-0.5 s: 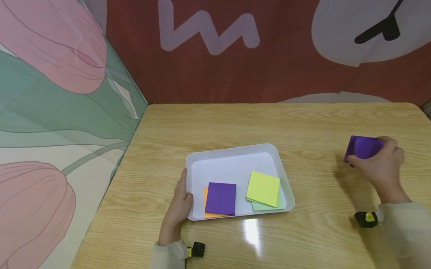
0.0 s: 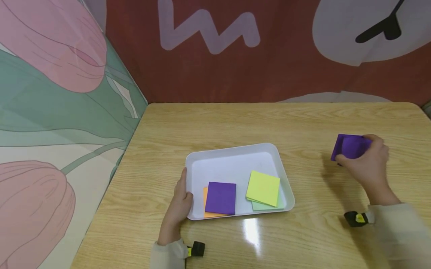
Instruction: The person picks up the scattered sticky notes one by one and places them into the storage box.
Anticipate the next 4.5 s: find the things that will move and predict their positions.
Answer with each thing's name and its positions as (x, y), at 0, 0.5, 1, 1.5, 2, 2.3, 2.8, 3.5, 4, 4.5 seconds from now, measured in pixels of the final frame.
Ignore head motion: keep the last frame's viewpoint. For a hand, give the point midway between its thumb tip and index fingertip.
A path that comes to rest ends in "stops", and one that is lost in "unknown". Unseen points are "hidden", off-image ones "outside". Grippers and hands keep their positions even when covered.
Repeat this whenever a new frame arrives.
purple sticky note pad: (350, 148) (337, 147) (324, 147) (309, 148) (289, 153) (281, 157) (274, 160) (266, 173) (262, 177) hidden
right hand: (357, 146) (344, 145) (331, 145) (314, 146) (295, 152) (286, 156) (279, 161) (269, 176) (261, 182) unknown

